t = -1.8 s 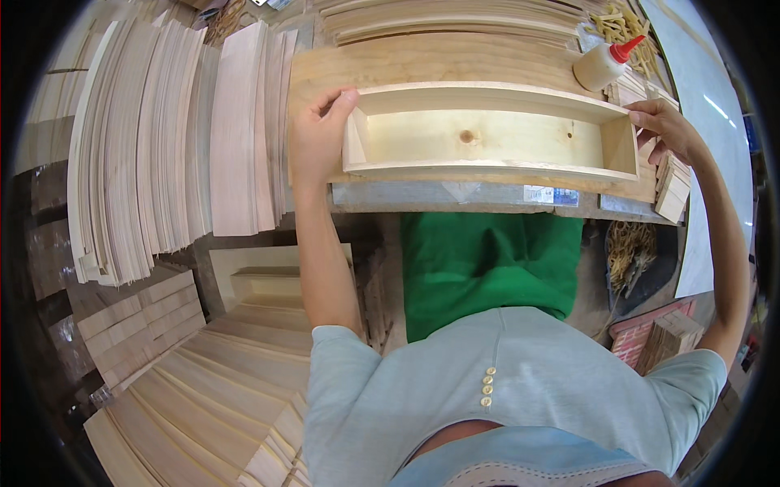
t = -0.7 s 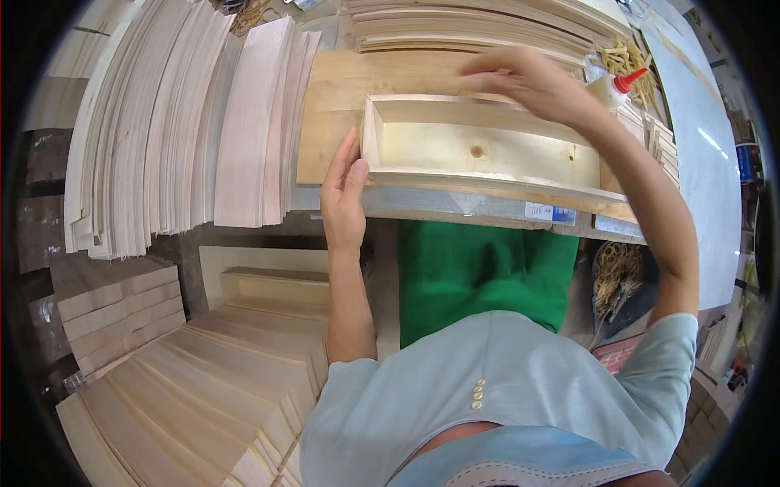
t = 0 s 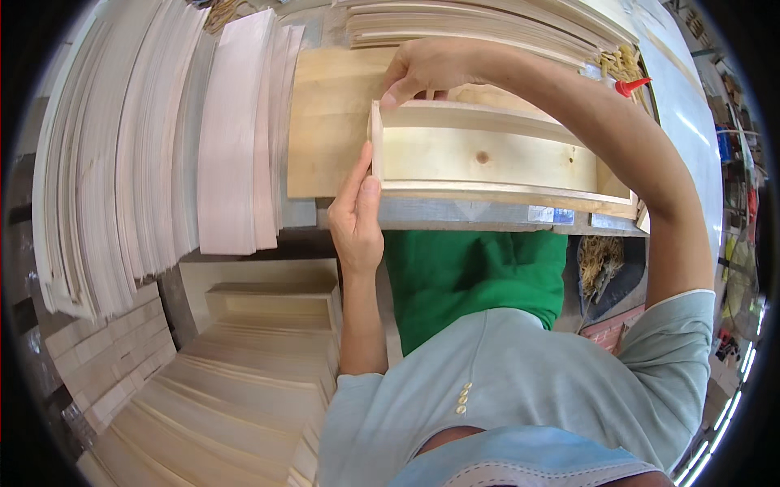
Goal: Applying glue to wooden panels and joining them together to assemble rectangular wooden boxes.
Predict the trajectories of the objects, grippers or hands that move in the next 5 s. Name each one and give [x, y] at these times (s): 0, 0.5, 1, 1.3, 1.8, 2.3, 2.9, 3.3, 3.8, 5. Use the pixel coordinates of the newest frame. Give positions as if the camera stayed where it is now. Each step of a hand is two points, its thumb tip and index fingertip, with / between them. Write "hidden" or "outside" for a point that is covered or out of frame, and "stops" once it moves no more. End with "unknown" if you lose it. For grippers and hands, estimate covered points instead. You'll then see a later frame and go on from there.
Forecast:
rectangular wooden box: [500, 155] [516, 160] [513, 168] [529, 226] [365, 342] [255, 330] [257, 323] [266, 328] stops
pale yellowish wooden panel: hidden hidden hidden hidden hidden hidden hidden outside outside [475, 172]
left hand: [368, 177]/[364, 148] [357, 232]/[352, 212] [445, 242]/[441, 214] [483, 248]/[471, 193] [392, 324]/[359, 289] [394, 316]/[386, 304] [378, 304]/[374, 294] [345, 90]/[328, 68] outside [371, 209]/[346, 166]
right hand: [384, 105]/[395, 112] [580, 134]/[575, 106] [588, 133]/[586, 124] [602, 167]/[600, 150] [493, 235]/[479, 221] [306, 297]/[300, 284] [312, 317]/[305, 299] [605, 59]/[597, 45] [606, 8]/[608, 12] [565, 214]/[580, 190]

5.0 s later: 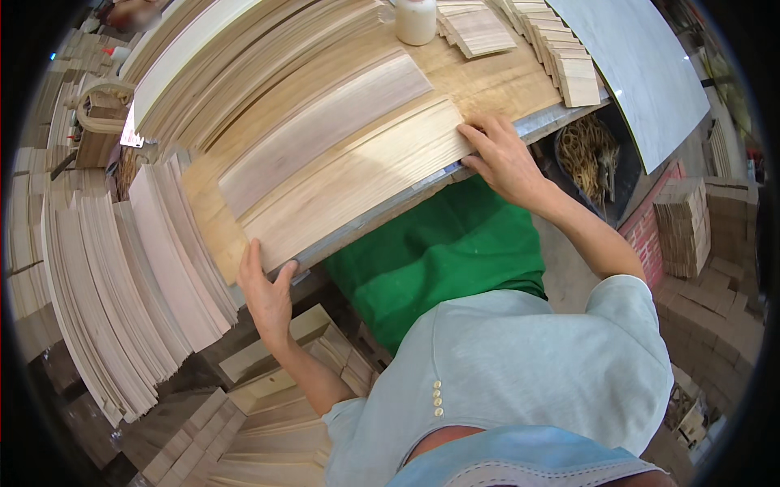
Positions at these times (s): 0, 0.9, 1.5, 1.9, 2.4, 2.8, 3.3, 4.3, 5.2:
white glue bottle with red nozzle: [416, 18] [416, 18] [410, 12] [425, 31] [356, 174] [344, 120] [289, 76] [226, 107] [227, 107]
pale yellowish wooden panel: [356, 180] [346, 168] stops
left hand: [291, 264]/[254, 243] [280, 249]/[236, 208] [282, 246]/[239, 206] [285, 244]/[241, 205] [365, 178]/[345, 151] [348, 130]/[338, 114] [309, 234]/[264, 182] [313, 233]/[268, 182] unknown

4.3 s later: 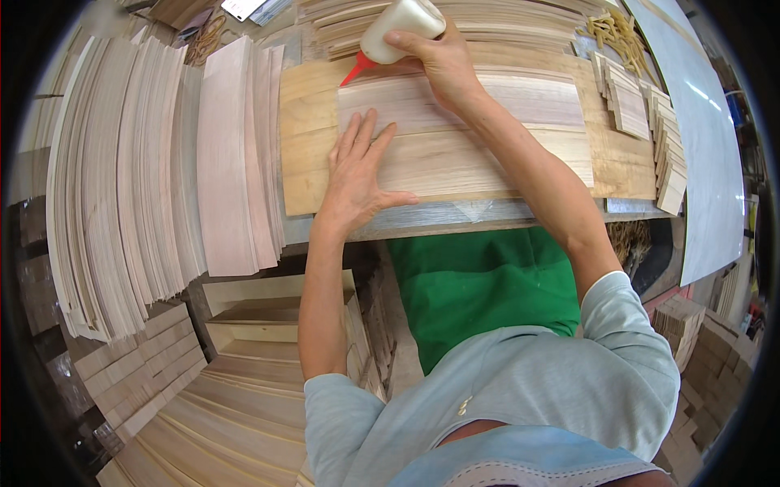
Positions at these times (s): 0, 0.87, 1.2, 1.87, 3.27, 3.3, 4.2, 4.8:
white glue bottle with red nozzle: [400, 29] [412, 31] [472, 27] [597, 56] [494, 65] [489, 65] [401, 73] [411, 85]
right hand: [387, 35]/[405, 14] [402, 41]/[413, 6] [468, 38]/[484, 3] [595, 64]/[606, 37] [510, 68]/[494, 50] [503, 68]/[487, 50] [396, 88]/[403, 51] [403, 104]/[413, 60]

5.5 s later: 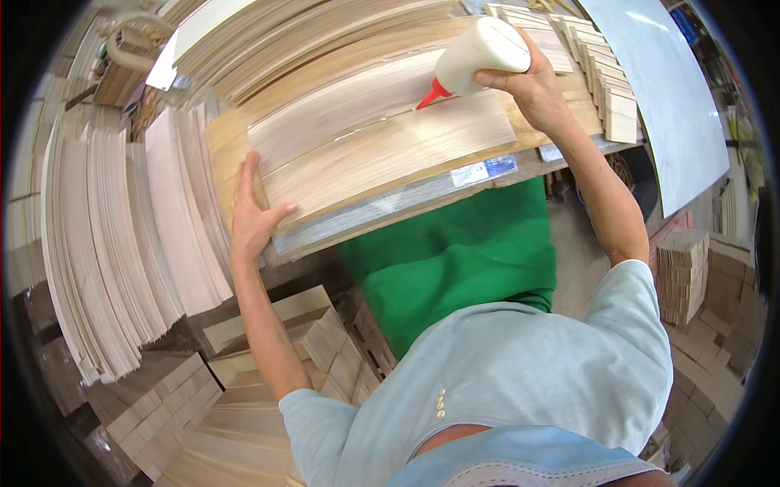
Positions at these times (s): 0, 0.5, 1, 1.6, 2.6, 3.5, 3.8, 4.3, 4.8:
white glue bottle with red nozzle: [480, 57] [546, 54] [571, 56] [540, 35] [551, 64] [571, 98] [578, 112] [589, 135] [589, 110]
left hand: [293, 207]/[257, 154] [288, 210]/[253, 155] [348, 201]/[330, 121] [357, 203]/[341, 123] unknown
right hand: [476, 75]/[479, 31] [548, 68]/[557, 32] [578, 61]/[571, 47] [537, 32]/[548, 32] [555, 61]/[560, 60] [578, 98]/[574, 90] [585, 112]/[581, 103] [596, 137]/[592, 126] [601, 113]/[586, 96]

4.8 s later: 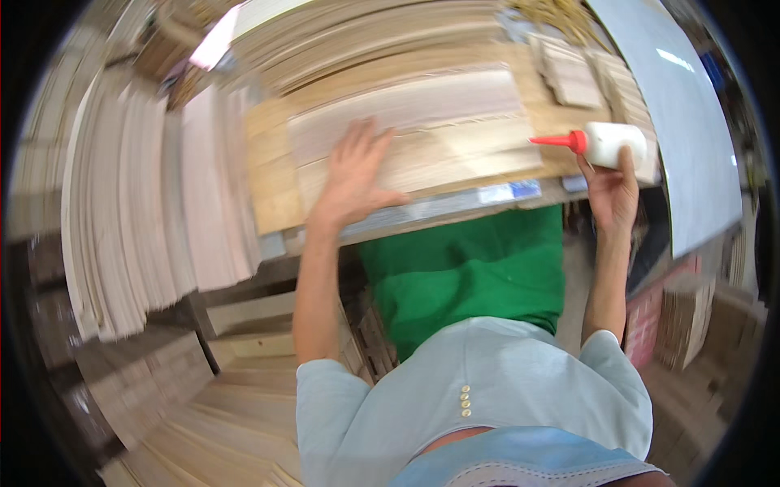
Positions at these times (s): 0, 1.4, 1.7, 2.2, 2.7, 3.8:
white glue bottle with red nozzle: [611, 144] [262, 147] [259, 127] [261, 108] [268, 92] [525, 37]
left hand: [399, 200]/[385, 132] [414, 190]/[392, 126] stops
right hand: [622, 148]/[609, 130] [259, 160]/[246, 128] [254, 140]/[242, 106] [253, 114]/[240, 79] [264, 97]/[253, 60] [536, 51]/[530, 17]

